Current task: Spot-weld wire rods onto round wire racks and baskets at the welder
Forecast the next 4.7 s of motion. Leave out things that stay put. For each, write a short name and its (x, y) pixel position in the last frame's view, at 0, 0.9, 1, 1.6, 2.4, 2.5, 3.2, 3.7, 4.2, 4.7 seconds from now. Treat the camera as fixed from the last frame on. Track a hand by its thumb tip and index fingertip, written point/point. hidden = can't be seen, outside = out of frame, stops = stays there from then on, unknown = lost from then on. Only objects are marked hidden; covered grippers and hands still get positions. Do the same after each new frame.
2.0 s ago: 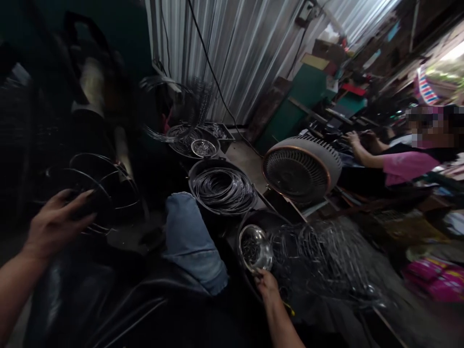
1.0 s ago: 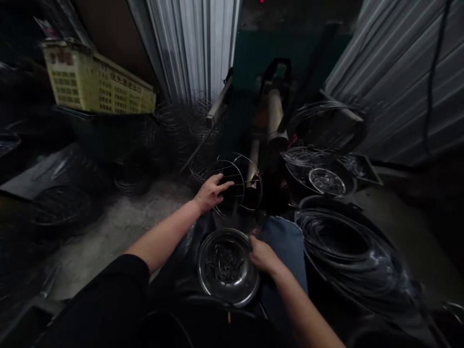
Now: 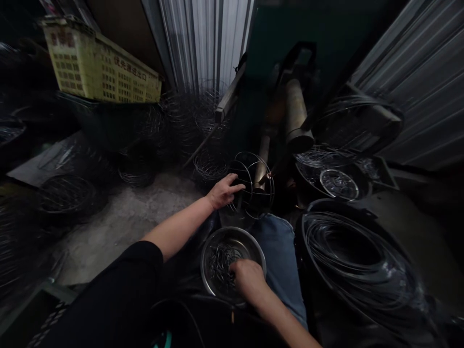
round wire rack: (251, 186) (249, 181) (248, 182) (245, 183) (252, 171) (252, 170) (255, 168) (256, 167) (256, 166) (256, 170)
short wire piece: hidden hidden hidden (276, 237) (267, 196) (266, 196) (268, 188) (271, 183) stops
left hand: (231, 195)/(244, 187) (233, 186)/(249, 178) (233, 188)/(249, 178) (234, 192)/(248, 182) (244, 178)/(259, 168) (243, 176)/(259, 167) (246, 169)/(265, 163) (249, 164)/(267, 160) stops
right hand: (239, 272)/(231, 274) (292, 269)/(280, 271) (291, 255)/(280, 253) (283, 240)/(278, 236) (267, 198)/(269, 194) (266, 198)/(265, 195) (269, 191)/(270, 191) (270, 185)/(272, 186) stops

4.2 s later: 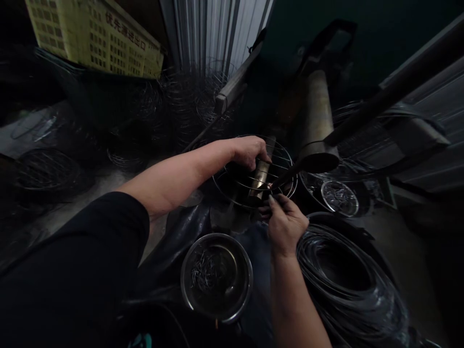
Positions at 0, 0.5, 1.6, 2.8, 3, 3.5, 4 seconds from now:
left hand: (248, 167)/(269, 163) (248, 167)/(268, 165) (243, 171)/(262, 162) (242, 177)/(257, 165) (244, 174)/(260, 165) (246, 174)/(261, 167) (247, 171)/(262, 165)
right hand: (269, 195)/(270, 195) (268, 195)/(270, 195) (292, 292)/(276, 295) (266, 204)/(268, 199) (263, 205)/(263, 201) (267, 203)/(267, 200) (269, 201)/(271, 199)

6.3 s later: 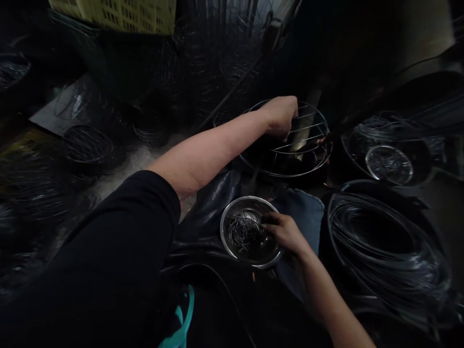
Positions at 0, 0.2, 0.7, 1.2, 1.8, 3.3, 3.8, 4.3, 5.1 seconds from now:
round wire rack: (286, 137) (285, 137) (284, 136) (289, 136) (291, 128) hidden (293, 131) (293, 131) (290, 122)
left hand: (281, 141)/(287, 129) (282, 140)/(288, 129) (281, 138)/(289, 125) (286, 139)/(293, 130) (295, 131)/(303, 121) unknown
right hand: (261, 223)/(257, 220) (269, 233)/(264, 229) (324, 235)/(314, 239) (318, 175)/(310, 172) (306, 161)/(305, 161) (277, 201)/(274, 199) (254, 223)/(252, 221) (288, 244)/(278, 238) (306, 151)/(306, 149)

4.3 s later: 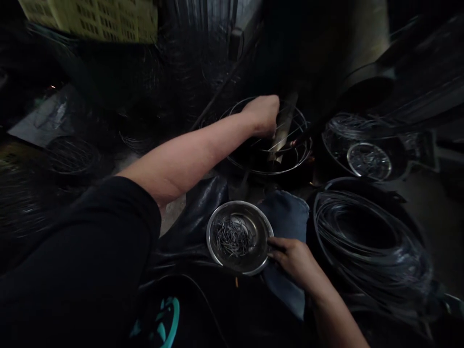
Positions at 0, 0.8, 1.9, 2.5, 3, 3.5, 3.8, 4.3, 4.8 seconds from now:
round wire rack: (270, 135) (266, 127) (267, 130) (270, 138) (260, 141) (258, 144) (257, 146) (258, 143) (265, 137)
left hand: (270, 137)/(273, 123) (272, 132)/(272, 121) (274, 129)/(279, 121) (270, 130)/(266, 121) (261, 136)/(253, 128) unknown
right hand: (272, 248)/(263, 242) (280, 156)/(281, 152) (289, 154)/(291, 154) (243, 210)/(238, 207) (249, 238)/(243, 237) (283, 218)/(283, 218) (283, 207)/(287, 206) (290, 199)/(291, 195) (281, 165)/(282, 163)

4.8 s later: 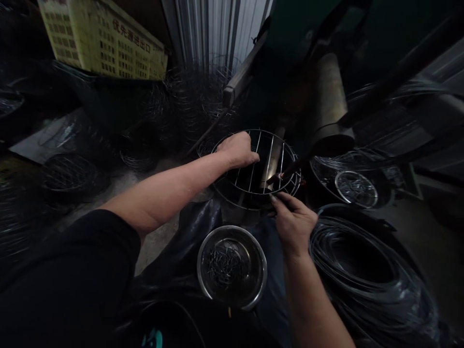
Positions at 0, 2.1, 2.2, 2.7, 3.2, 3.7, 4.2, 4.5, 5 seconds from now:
round wire rack: (257, 167) (265, 168) (266, 169) (266, 167) (266, 167) (264, 163) stops
short wire piece: hidden hidden hidden hidden (245, 254) (282, 254) (292, 230) (275, 192) (276, 186)
left hand: (258, 161)/(250, 153) (266, 160)/(258, 148) (265, 160)/(257, 148) (267, 159)/(260, 150) (266, 159)/(259, 152) (266, 153)/(257, 144) (266, 159)/(256, 146) (267, 157)/(256, 149) (269, 153)/(259, 148)
right hand: (272, 195)/(273, 193) (282, 196)/(282, 194) (280, 212)/(284, 206) (221, 249)/(218, 252) (245, 256)/(242, 252) (287, 258)/(287, 256) (287, 231)/(289, 227) (274, 193)/(272, 190) (276, 192)/(277, 190)

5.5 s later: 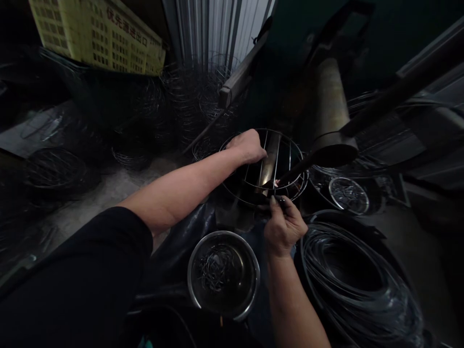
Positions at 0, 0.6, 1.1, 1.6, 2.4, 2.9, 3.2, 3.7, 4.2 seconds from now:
round wire rack: (263, 166) (264, 165) (261, 170) (259, 167) (247, 172) (255, 170) (264, 169) (262, 167) (259, 169)
left hand: (267, 158)/(256, 151) (267, 156)/(257, 147) (264, 157)/(253, 150) (251, 145)/(271, 142) (235, 167)/(245, 171) (251, 168)/(258, 171) (260, 164)/(265, 168) (254, 161)/(265, 166) (249, 159)/(268, 161)
right hand: (272, 198)/(275, 197) (274, 195)/(276, 193) (274, 193)/(278, 191) (296, 221)/(307, 222) (254, 204)/(254, 201) (267, 205)/(267, 202) (273, 200)/(274, 198) (274, 193)/(275, 193) (283, 199)/(285, 197)

